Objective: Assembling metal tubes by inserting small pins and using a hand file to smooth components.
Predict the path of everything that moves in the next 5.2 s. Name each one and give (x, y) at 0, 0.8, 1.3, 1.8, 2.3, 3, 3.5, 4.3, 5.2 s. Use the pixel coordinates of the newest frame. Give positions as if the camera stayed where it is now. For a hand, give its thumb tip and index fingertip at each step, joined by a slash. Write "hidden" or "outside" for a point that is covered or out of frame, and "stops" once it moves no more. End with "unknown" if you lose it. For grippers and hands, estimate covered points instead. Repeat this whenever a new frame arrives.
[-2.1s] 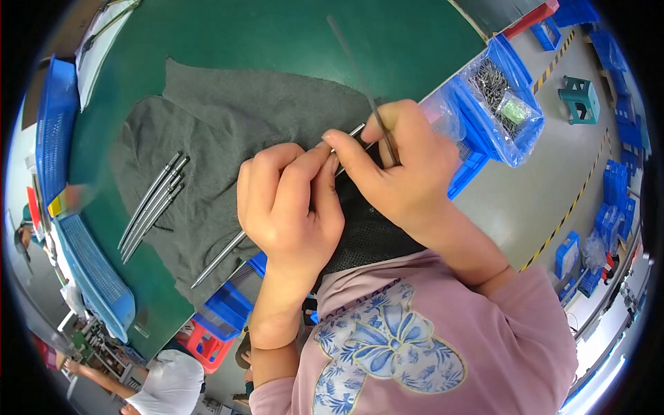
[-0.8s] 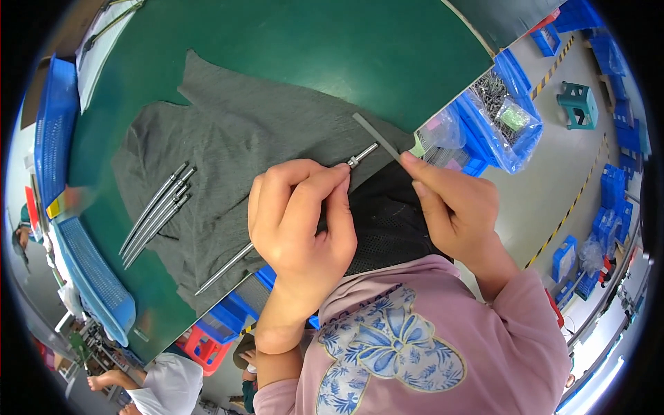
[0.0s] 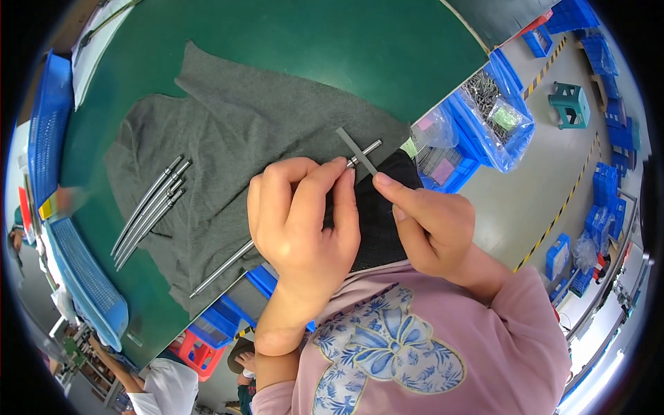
long steel tube with collared tip: (249, 246) (253, 243) (257, 238) stops
thin flat hand file: (365, 161) (487, 139) (395, 151) (378, 163) (373, 152) (365, 140) (366, 144) (376, 159) (365, 139)
left hand: (340, 174)/(340, 164) (340, 168)/(340, 163) (346, 166)/(345, 161) (348, 167)/(347, 162) (349, 161)/(348, 163) (346, 163)/(344, 156) (346, 168)/(345, 160) (347, 169)/(347, 160) (351, 169)/(348, 162)
right hand: (401, 210)/(377, 174) (470, 182)/(466, 159) (425, 201)/(405, 168) (413, 207)/(386, 180) (410, 216)/(383, 176) (400, 204)/(371, 167) (393, 190)/(369, 162) (391, 194)/(368, 164) (405, 207)/(371, 168)

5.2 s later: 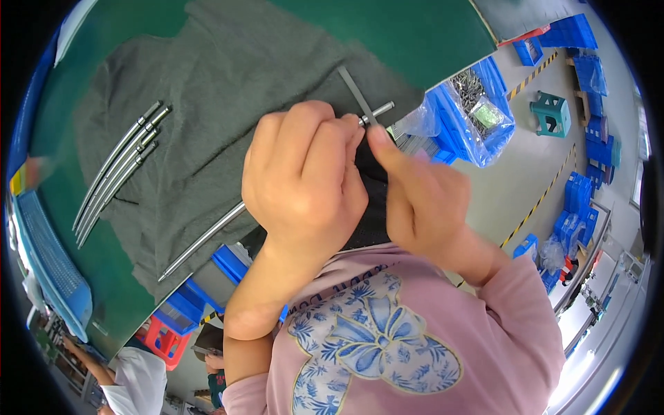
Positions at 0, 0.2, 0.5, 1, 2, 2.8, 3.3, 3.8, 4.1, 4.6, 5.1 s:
long steel tube with collared tip: (241, 207) (240, 205) (240, 206) (239, 208) (234, 209) (227, 214) (233, 210) (240, 202) (238, 197) (148, 400) (206, 258)
thin flat hand file: (364, 107) (361, 104) (363, 106) (368, 117) (363, 137) (447, 65) (401, 74) (369, 100) (348, 114) (333, 121) (384, 89)
left hand: (348, 135)/(349, 125) (350, 134)/(350, 124) (350, 135)/(352, 126) (346, 134)/(345, 124) (339, 132)/(343, 127) (331, 138)/(337, 128) (332, 136)/(338, 126) (342, 130)/(343, 123) (341, 128)/(342, 121) unknown
right hand: (397, 183)/(371, 135) (406, 171)/(371, 128) (414, 178)/(376, 133) (394, 185)/(370, 139) (380, 183)/(368, 151) (411, 79)/(453, 43) (377, 105)/(388, 92) (355, 126)/(356, 109) (369, 129)/(365, 99) (339, 170)/(300, 165) (367, 140)/(336, 175)

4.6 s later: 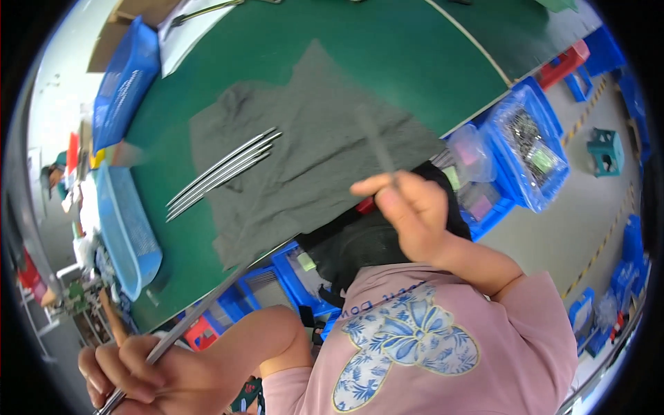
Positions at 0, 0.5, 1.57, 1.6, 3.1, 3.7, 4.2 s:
long steel tube with collared tip: (192, 316) (283, 231) (297, 214) stops
thin flat hand file: (382, 154) (414, 131) (439, 137) (438, 143) (416, 170) (403, 150) (399, 142)
left hand: (120, 405)/(103, 390) (157, 279)/(163, 278) (377, 171)/(380, 158) (378, 171)/(381, 159) (390, 166)/(389, 158) stops
right hand: (384, 187)/(359, 183) (403, 166)/(383, 192) (454, 177)/(448, 140) (451, 183)/(442, 146) (447, 217)/(416, 174) (423, 209)/(404, 168) (423, 207)/(403, 167)

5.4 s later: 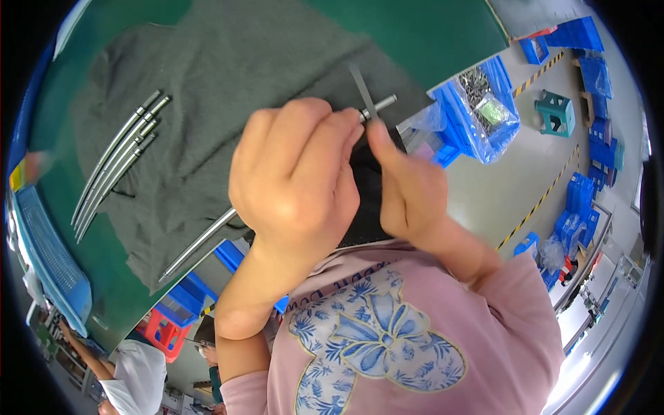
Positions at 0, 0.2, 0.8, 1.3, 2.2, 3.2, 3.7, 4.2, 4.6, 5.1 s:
long steel tube with collared tip: (230, 214) (230, 213) (236, 216) (232, 218) (230, 220) (231, 219) (219, 225) (216, 234) stops
thin flat hand file: (367, 101) (364, 94) (372, 116) (416, 142) (408, 68) (402, 64) (369, 76) (415, 59) (366, 120) (425, 64)
left hand: (344, 134)/(348, 118) (343, 132)/(349, 115) (342, 128)/(346, 112) (343, 135)/(347, 124) (342, 139)/(342, 127) (343, 136)/(344, 124) (337, 149)/(337, 138) (338, 158)/(337, 152) (341, 159)/(339, 152) (338, 160)/(333, 151)
right hand: (385, 172)/(365, 127) (382, 162)/(365, 113) (407, 175)/(382, 133) (431, 188)/(418, 147) (375, 120)/(380, 94) (382, 112)/(382, 102) (379, 135)/(375, 123) (398, 137)/(396, 115) (382, 151)/(385, 145) (400, 152)/(400, 129)

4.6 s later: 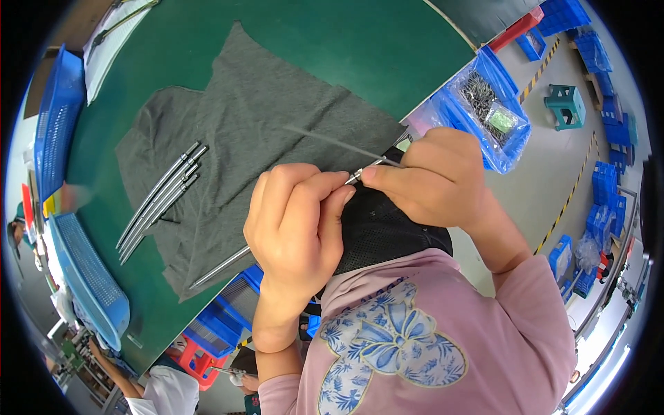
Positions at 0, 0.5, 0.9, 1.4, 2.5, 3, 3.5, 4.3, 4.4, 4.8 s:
long steel tube with collared tip: (245, 251) (242, 251) (240, 247) (240, 240) (243, 237) (251, 237) stops
thin flat hand file: (358, 150) (395, 93) (368, 101) (363, 137) (358, 155) (369, 158) (374, 157) (371, 150) (369, 148) (378, 160)
left hand: (342, 186)/(336, 179) (339, 187)/(331, 180) (339, 181)/(334, 175) (335, 173)/(330, 168) (338, 170)/(335, 166) (338, 164)/(335, 160) (343, 166)/(340, 161) stops
right hand: (376, 175)/(375, 169) (389, 172)/(382, 153) (386, 162)/(362, 134) (389, 177)/(367, 156) (391, 204)/(369, 168) (407, 213)/(374, 169) (412, 212)/(381, 170) (401, 207)/(373, 169) (394, 199)/(367, 161) (390, 199)/(368, 164)

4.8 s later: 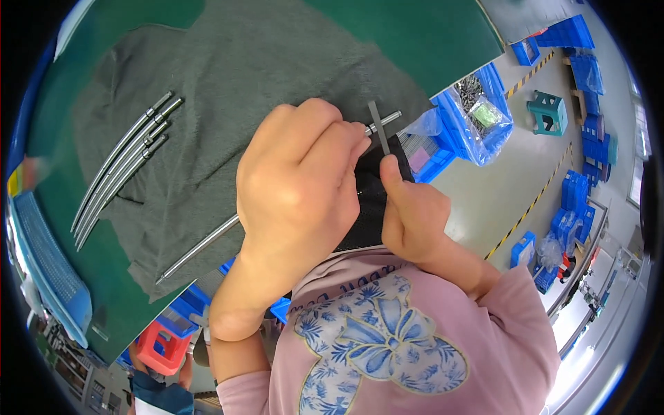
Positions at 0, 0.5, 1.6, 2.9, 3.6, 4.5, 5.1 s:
long steel tube with collared tip: (234, 219) (234, 224) (236, 223) (226, 234) (233, 227) (85, 63) (61, 73)
thin flat hand file: (382, 137) (378, 125) (385, 137) (416, 95) (439, 64) (381, 47) (396, 3)
left hand: (347, 145)/(355, 135) (346, 145)/(353, 136) (348, 144)/(353, 137) (330, 147)/(333, 143) (339, 152)/(342, 139) outside (137, 120)/(127, 96)
right hand: (387, 182)/(373, 141) (386, 180)/(378, 139) (418, 191)/(386, 139) (399, 119)/(411, 100) (429, 89)/(425, 67) (377, 76)/(388, 57) (410, 31)/(417, 17)

